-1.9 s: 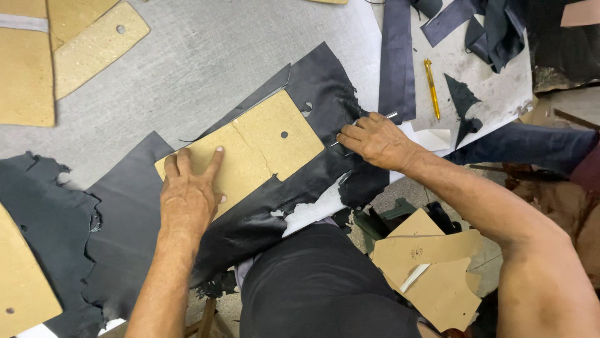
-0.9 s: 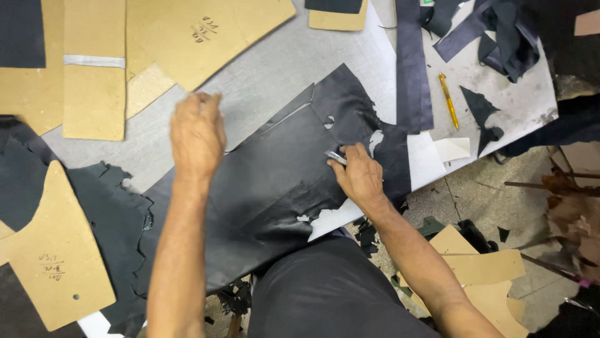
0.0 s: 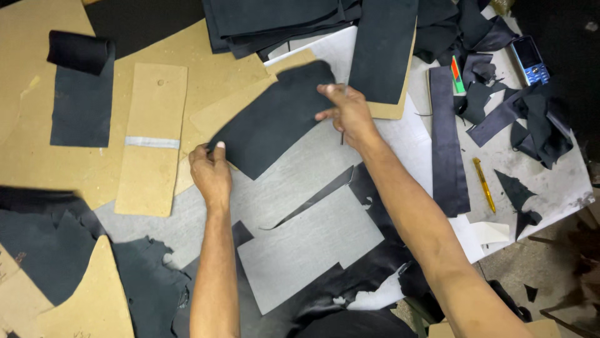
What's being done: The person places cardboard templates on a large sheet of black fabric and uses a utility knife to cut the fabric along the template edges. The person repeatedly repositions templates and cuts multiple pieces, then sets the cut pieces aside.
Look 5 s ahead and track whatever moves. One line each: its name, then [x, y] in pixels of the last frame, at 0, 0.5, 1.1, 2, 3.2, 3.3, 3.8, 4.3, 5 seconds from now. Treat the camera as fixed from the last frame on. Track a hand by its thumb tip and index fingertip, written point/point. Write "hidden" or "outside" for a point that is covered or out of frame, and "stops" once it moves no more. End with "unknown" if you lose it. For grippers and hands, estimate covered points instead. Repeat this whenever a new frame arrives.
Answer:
silver utility knife: [341, 131] [341, 128] [413, 258] [391, 242] [448, 190] [437, 236] [422, 324] [343, 275] [403, 237]
large black fabric sheet: [281, 315] [281, 315] [281, 315] [281, 315] [236, 322] [238, 319] [225, 303] [229, 300] [139, 312]
ragged black fabric scrap: hidden hidden [391, 196] [391, 196] [425, 209] [431, 240] hidden hidden hidden
thin tapered black fabric strip: [314, 197] [314, 197] [314, 197] [314, 197] [314, 197] [314, 197] [337, 189] hidden hidden
left hand: [222, 143]/[213, 146] [230, 132]/[230, 115] [325, 225]/[321, 217] [386, 253]/[377, 251] [378, 253]/[377, 250] [377, 254]/[375, 251] [325, 221]/[326, 218] [201, 308]/[172, 284] [215, 264]/[199, 248]
right hand: [324, 89]/[319, 94] [338, 125]/[332, 106] [418, 268]/[420, 249] [403, 252]/[395, 240] [436, 195]/[445, 196] [447, 244]/[452, 245] [425, 336]/[432, 326] [340, 281]/[341, 263] [384, 250]/[409, 229]

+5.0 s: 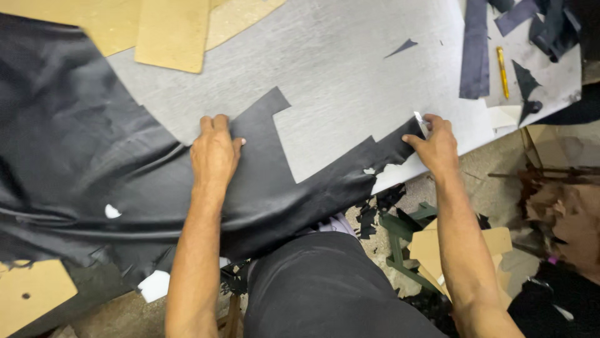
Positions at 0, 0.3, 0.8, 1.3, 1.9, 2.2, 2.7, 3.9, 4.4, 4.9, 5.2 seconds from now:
silver utility knife: [421, 124] [427, 130] [452, 29] [385, 137] [408, 127] [409, 139] [420, 97] [447, 62] [458, 70] stops
large black fabric sheet: [159, 183] [188, 177] [242, 121] [207, 136] [219, 149] [224, 159] [235, 157] [230, 144] [228, 150] stops
left hand: [240, 140]/[224, 121] [235, 135]/[224, 135] [273, 96]/[267, 74] [208, 212]/[199, 226] [221, 230]/[209, 235] [227, 239]/[217, 242] [264, 219]/[260, 209] [371, 121]/[353, 85] [316, 142]/[298, 101] [402, 197]/[417, 162] [385, 192]/[385, 153]
right hand: [402, 137]/[427, 118] [413, 132]/[422, 134] [448, 37]/[455, 25] [375, 145]/[388, 142] [403, 138]/[408, 136] [408, 152]/[414, 151] [404, 102]/[412, 106] [443, 76]/[456, 60] [382, 120]/[382, 102] [322, 198]/[302, 173] [281, 102]/[270, 52]

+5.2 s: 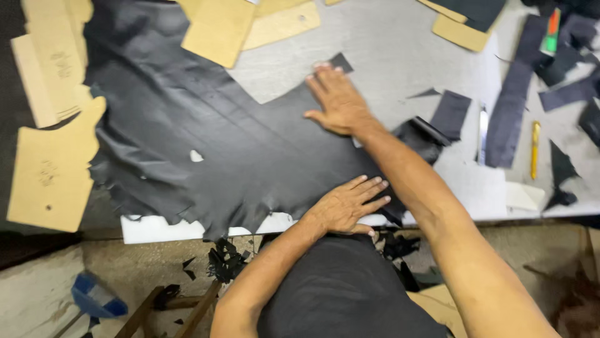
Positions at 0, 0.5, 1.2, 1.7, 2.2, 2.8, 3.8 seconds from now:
curved pointed cardboard template: [52, 174] [52, 174] [52, 174] hidden hidden [318, 162] [313, 144]
left hand: [372, 232]/[385, 194] [208, 126]/[177, 96] [126, 177]/[109, 162] unknown
right hand: [293, 116]/[298, 70] [304, 89]/[314, 43] [228, 235]/[224, 194] [241, 245]/[234, 228] [345, 236]/[343, 226] [353, 210]/[346, 194] [376, 208]/[375, 196]

